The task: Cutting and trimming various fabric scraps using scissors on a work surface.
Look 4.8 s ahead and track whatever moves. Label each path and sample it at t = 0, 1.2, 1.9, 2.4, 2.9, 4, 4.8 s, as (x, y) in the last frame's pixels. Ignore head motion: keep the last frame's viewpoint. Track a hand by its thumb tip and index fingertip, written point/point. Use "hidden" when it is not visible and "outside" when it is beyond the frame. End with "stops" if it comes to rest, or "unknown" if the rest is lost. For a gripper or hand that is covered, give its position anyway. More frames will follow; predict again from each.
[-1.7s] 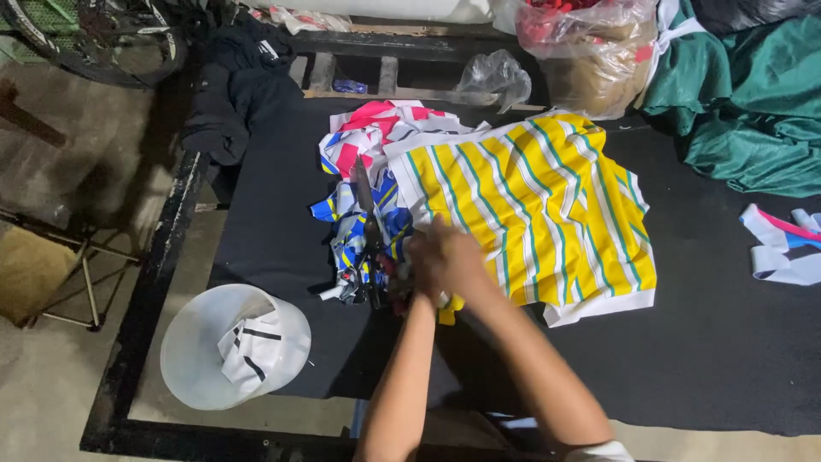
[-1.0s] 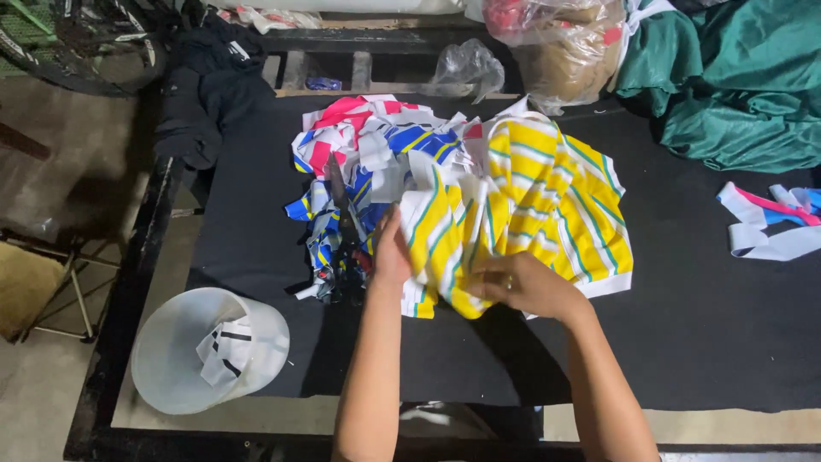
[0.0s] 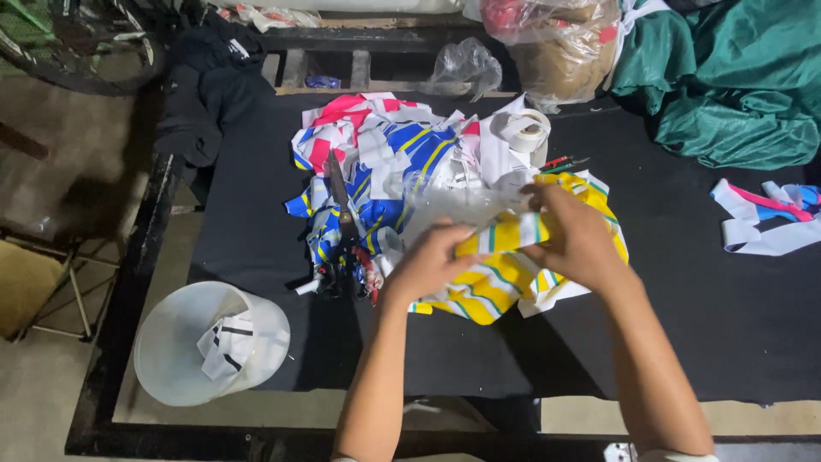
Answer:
yellow striped fabric: (513, 254) (495, 254) (495, 253) (490, 254) (492, 260) (606, 282) (499, 201)
left hand: (484, 257)/(479, 246) (414, 220)/(408, 259) (418, 218)/(414, 260) (408, 207)/(413, 237) (421, 241)/(416, 219) (479, 293)/(489, 268) (412, 205)/(382, 200)
right hand: (517, 252)/(528, 206) (598, 184)/(580, 189) (592, 189)/(576, 194) (583, 202)/(569, 203) (549, 269)/(541, 245) outside/(809, 172) (510, 221)/(523, 195)

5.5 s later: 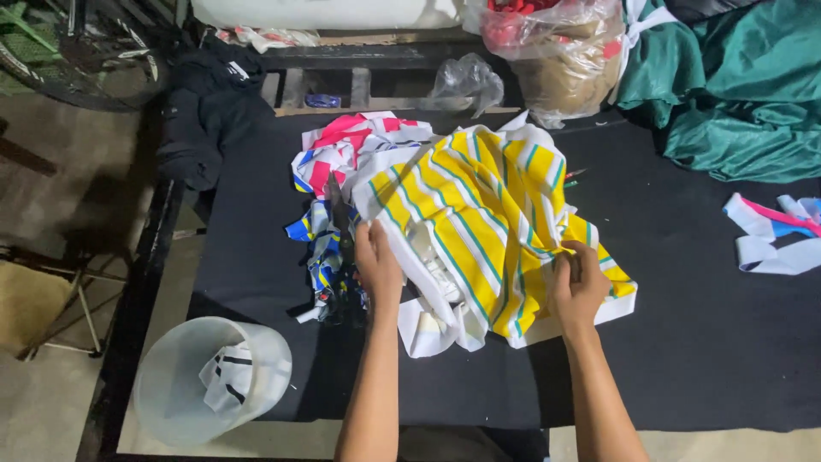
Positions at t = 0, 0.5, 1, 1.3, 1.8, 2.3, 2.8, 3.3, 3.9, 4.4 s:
yellow striped fabric: (488, 231) (486, 235) (491, 248) (490, 247) (499, 244) (505, 246) (500, 245) (498, 253) stops
left hand: (382, 221)/(382, 219) (409, 241)/(386, 238) (423, 260)/(406, 246) (432, 270)/(421, 251) (440, 271)/(431, 267) (439, 273)/(425, 271) (440, 272)/(428, 280) (439, 264)/(427, 281) (427, 254)/(424, 264) (417, 245)/(412, 250)
right hand: (567, 255)/(561, 245) (542, 266)/(558, 222) (514, 289)/(524, 296) (514, 285)/(525, 299) (515, 286)/(521, 289) (516, 287)/(524, 286) (512, 286)/(522, 288) (509, 288)/(521, 292) (512, 288)/(527, 296) (551, 270)/(579, 251)

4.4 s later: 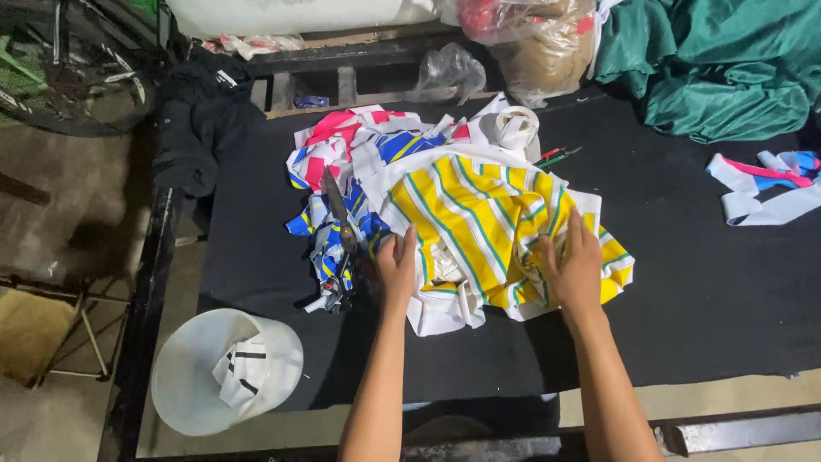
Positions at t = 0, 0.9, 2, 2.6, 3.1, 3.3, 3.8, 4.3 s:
yellow striped fabric: (498, 234) (506, 249) (498, 240) (494, 226) (505, 220) (509, 214) (500, 213) (494, 220)
left hand: (414, 231)/(410, 239) (413, 225)/(398, 232) (408, 226)/(404, 229) (415, 229)/(414, 245) (417, 235)/(412, 256) (416, 236)/(416, 251) (410, 251)/(405, 232) (412, 235)/(412, 245)
right hand: (544, 241)/(570, 220) (569, 186)/(571, 187) (536, 186)/(544, 185) (498, 125)/(501, 120) (418, 172)/(426, 162) (429, 177)/(430, 168) (390, 162)/(384, 156) (353, 223)/(349, 213)

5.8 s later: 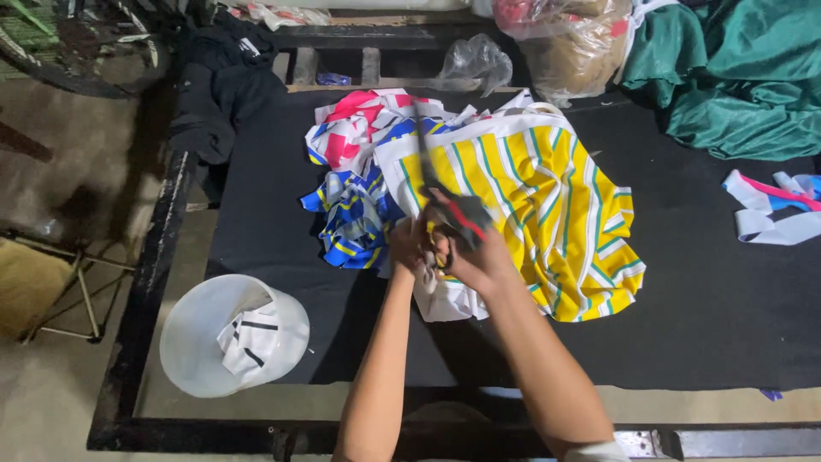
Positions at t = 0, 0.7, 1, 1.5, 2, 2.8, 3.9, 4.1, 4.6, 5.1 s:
large scissors with red and black handles: (436, 193) (494, 322) (491, 326) (472, 286) (470, 287) (465, 285) (471, 291) (470, 288) (467, 281) (468, 279)
left hand: (423, 212)/(425, 223) (429, 210)/(430, 216) (425, 207)/(426, 214) (424, 210)/(423, 211) (427, 210)/(414, 210) (424, 210)/(417, 216) (431, 211)/(423, 217) stops
right hand: (451, 208)/(430, 209) (514, 364)/(484, 341) (515, 364)/(482, 346) (496, 315)/(470, 294) (476, 314)/(458, 290) (468, 302)/(454, 306) (472, 318)/(461, 301) (474, 314)/(461, 299) (467, 305)/(456, 290) (464, 300)/(455, 285)

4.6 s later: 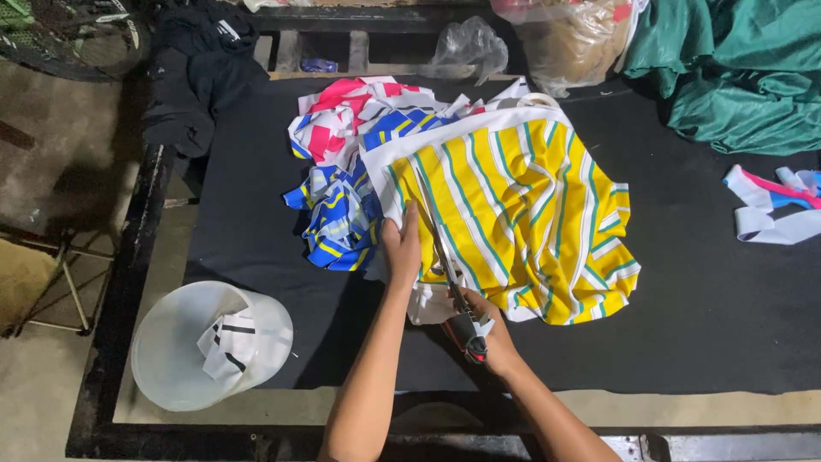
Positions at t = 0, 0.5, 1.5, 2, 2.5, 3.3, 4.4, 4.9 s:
large scissors with red and black handles: (453, 289) (453, 288) (461, 301) stops
left hand: (414, 211)/(410, 216) (418, 205)/(413, 215) (423, 218)/(416, 217) (419, 211)/(408, 213) (418, 210)/(407, 212) (422, 211)/(416, 203) (428, 204)/(411, 202) (432, 200)/(414, 203)
right hand: (452, 315)/(441, 297) (448, 311)/(440, 293) (458, 320)/(446, 304) (457, 322)/(446, 305) (459, 323)/(446, 309) (461, 320)/(449, 303) (458, 324)/(447, 313) (456, 319)/(447, 305)

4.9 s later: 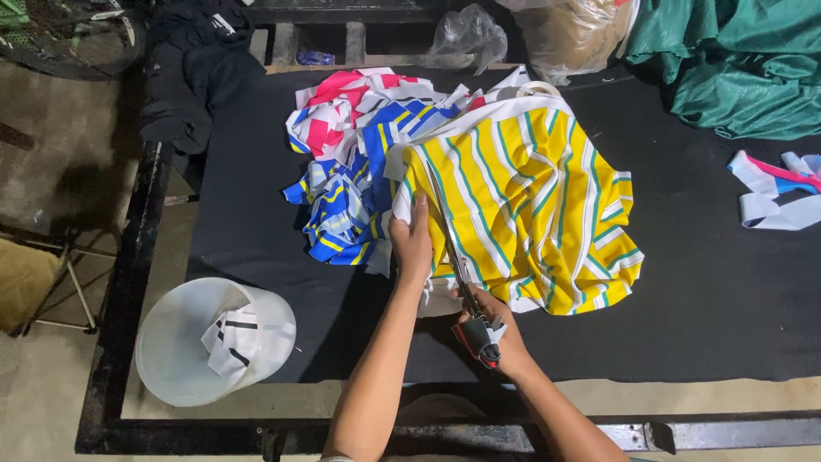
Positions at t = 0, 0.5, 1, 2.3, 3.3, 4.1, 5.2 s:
large scissors with red and black handles: (466, 293) (465, 293) (465, 293) (466, 293) (482, 304) (488, 302) (464, 299)
left hand: (432, 190)/(414, 194) (429, 188)/(413, 196) (430, 185)/(413, 194) (428, 186)/(417, 195) (407, 198)/(399, 193) (398, 195)/(394, 187) (404, 199)/(396, 190)
right hand: (458, 310)/(449, 296) (460, 310)/(451, 300) (456, 312)/(450, 297) (454, 312)/(453, 300) (483, 333)/(478, 336) (493, 344)/(479, 324) (458, 324)/(449, 302)

